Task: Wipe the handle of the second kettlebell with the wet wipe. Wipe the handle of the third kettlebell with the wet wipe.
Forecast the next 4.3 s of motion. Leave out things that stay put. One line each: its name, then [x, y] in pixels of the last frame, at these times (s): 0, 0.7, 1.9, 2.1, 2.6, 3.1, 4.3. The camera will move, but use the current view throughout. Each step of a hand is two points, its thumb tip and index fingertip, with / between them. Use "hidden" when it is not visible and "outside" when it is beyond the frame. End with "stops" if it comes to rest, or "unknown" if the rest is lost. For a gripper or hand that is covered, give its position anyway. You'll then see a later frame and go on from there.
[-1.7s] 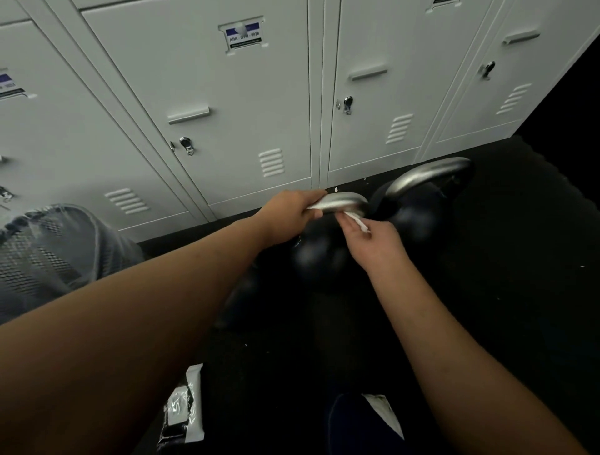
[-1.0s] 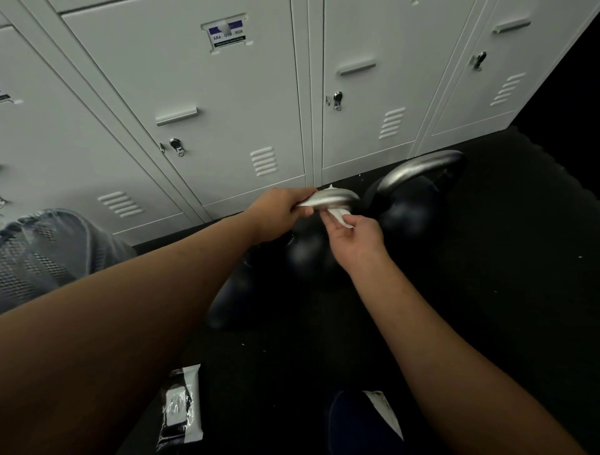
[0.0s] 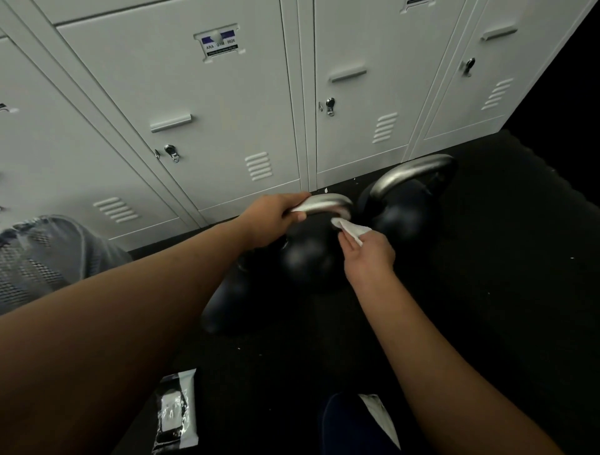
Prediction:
white wet wipe: [351, 229] [344, 196] [315, 195] [315, 196] [329, 197] [445, 119] [448, 196]
left hand: [302, 212]/[311, 191] [302, 214]/[311, 192] [289, 214]/[296, 193] [300, 207]/[298, 199] [304, 215]/[298, 207] [376, 140]/[369, 134] [437, 172]/[421, 168]
right hand: [342, 228]/[341, 237] [351, 211]/[359, 182] [335, 202]/[314, 184] [340, 206]/[315, 185] [353, 214]/[325, 187] [453, 138]/[451, 111] [450, 194]/[439, 175]

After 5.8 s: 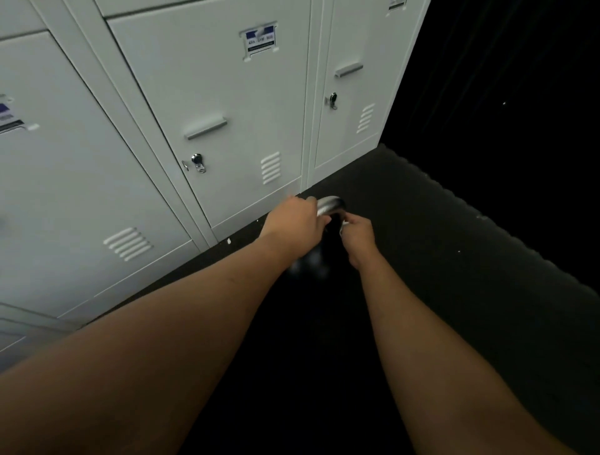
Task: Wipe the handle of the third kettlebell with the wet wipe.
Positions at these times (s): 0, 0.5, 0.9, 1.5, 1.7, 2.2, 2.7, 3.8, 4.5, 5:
white wet wipe: [343, 224] [344, 225] [342, 205] [342, 232] [331, 230] [332, 223] [334, 215] [334, 218] [368, 221] [346, 203]
right hand: [339, 229]/[328, 216] [342, 226]/[329, 213] [348, 220]/[336, 200] [345, 244]/[344, 227] [321, 254]/[321, 229] [321, 230]/[313, 229] [326, 220]/[327, 231] [331, 221]/[331, 237] [367, 226]/[380, 224] [342, 226]/[347, 198]

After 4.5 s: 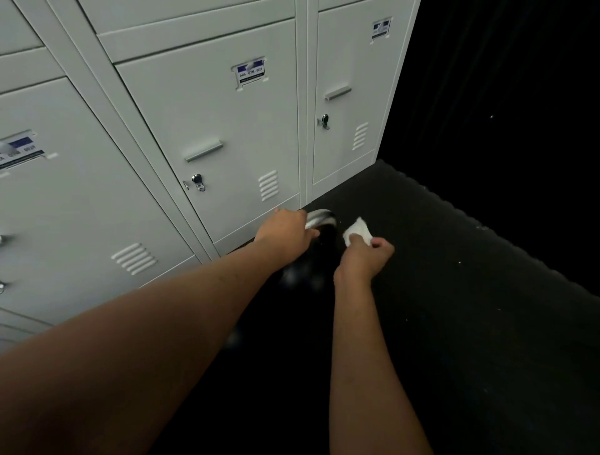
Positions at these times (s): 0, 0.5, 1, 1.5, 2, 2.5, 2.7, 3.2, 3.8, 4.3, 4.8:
white wet wipe: [357, 233] [336, 216] [324, 213] [337, 221] [335, 218] [333, 215] [332, 214] [332, 218] [330, 216] [333, 220] [315, 219]
left hand: [316, 227]/[301, 223] [316, 230]/[302, 225] [315, 228]/[303, 220] [317, 227]/[302, 222] [315, 228]/[302, 224] [319, 225]/[303, 223] [315, 227]/[303, 224] [316, 227]/[304, 223] [317, 228]/[302, 223] [277, 271]/[262, 266] [278, 269]/[263, 264]
right hand: [356, 237]/[370, 235] [333, 238]/[337, 211] [339, 227]/[316, 211] [338, 230]/[316, 224] [313, 237]/[318, 219] [313, 238]/[321, 216] [320, 235]/[319, 214] [324, 230]/[323, 209] [331, 227]/[325, 204] [345, 233]/[327, 204] [331, 234]/[309, 207]

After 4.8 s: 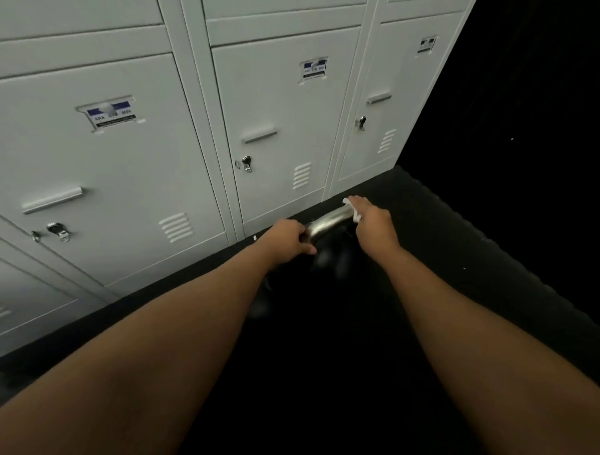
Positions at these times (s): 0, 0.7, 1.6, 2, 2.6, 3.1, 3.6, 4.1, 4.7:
white wet wipe: [353, 210] [359, 206] [367, 204] [371, 218] [353, 224] [355, 229] [361, 228] [349, 234] [348, 232]
right hand: [367, 225]/[348, 199] [370, 213]/[346, 207] [360, 212]/[348, 215] [362, 219]/[358, 218] [338, 223]/[339, 236] [343, 239]/[347, 225] [345, 219]/[342, 222] [336, 231]/[337, 232] [339, 239]/[343, 230]

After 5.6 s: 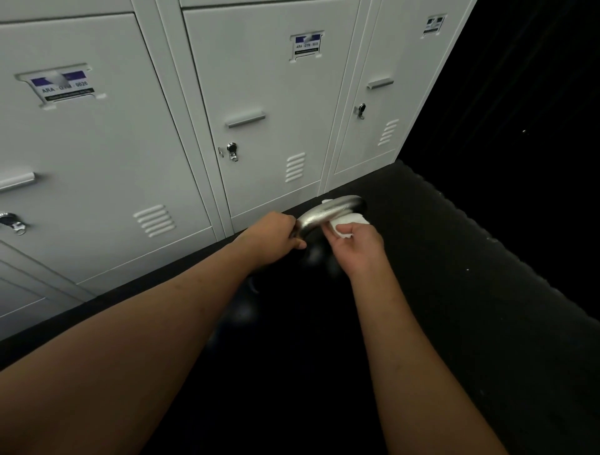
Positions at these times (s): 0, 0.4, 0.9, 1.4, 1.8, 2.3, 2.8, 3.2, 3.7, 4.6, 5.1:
white wet wipe: [347, 221] [333, 225] [334, 229] [318, 241] [311, 249] [309, 248] [307, 253] [276, 236] [277, 252] [276, 251] [278, 256]
left hand: [306, 244]/[290, 237] [305, 244]/[290, 237] [304, 246]/[288, 240] [289, 250]/[279, 241] [289, 246]/[279, 239] [289, 245]/[280, 240] [288, 245]/[280, 239] [249, 217]/[249, 227] [261, 218]/[270, 214] [261, 218]/[264, 219] [257, 223]/[259, 226]
right hand: [334, 219]/[333, 218] [323, 236]/[328, 223] [321, 241]/[323, 230] [311, 239]/[297, 235] [305, 238]/[288, 243] [303, 244]/[288, 252] [302, 249]/[292, 249] [279, 264]/[275, 230] [288, 278]/[276, 244] [293, 284]/[278, 256] [293, 269]/[279, 242]

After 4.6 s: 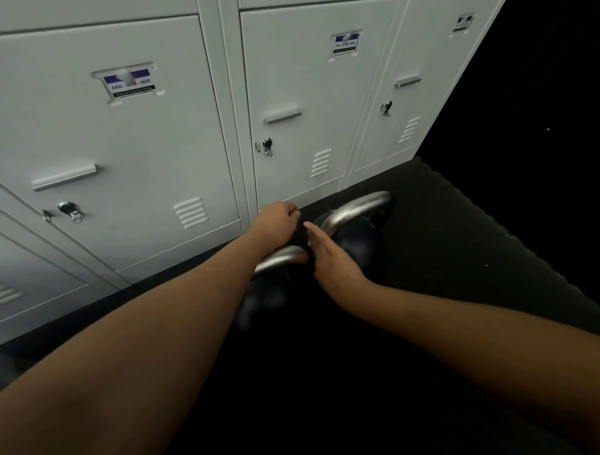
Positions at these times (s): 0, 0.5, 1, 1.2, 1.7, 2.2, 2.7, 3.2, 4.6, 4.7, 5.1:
left hand: [295, 211]/[296, 212] [291, 216]/[292, 219] [291, 220]/[289, 229] [292, 226]/[290, 233] [307, 231]/[327, 229] [311, 192]/[328, 224] [304, 181]/[329, 222] [299, 181]/[322, 217] [314, 188]/[319, 219] [314, 204]/[318, 225] [305, 245]/[312, 240]
right hand: [325, 275]/[310, 248] [325, 260]/[311, 234] [333, 271]/[319, 250] [327, 269]/[315, 252] [325, 280]/[312, 259] [323, 273]/[313, 249] [317, 266]/[311, 244] [324, 264]/[318, 240] [317, 258]/[313, 235] [318, 257]/[315, 237] [322, 257]/[314, 232]

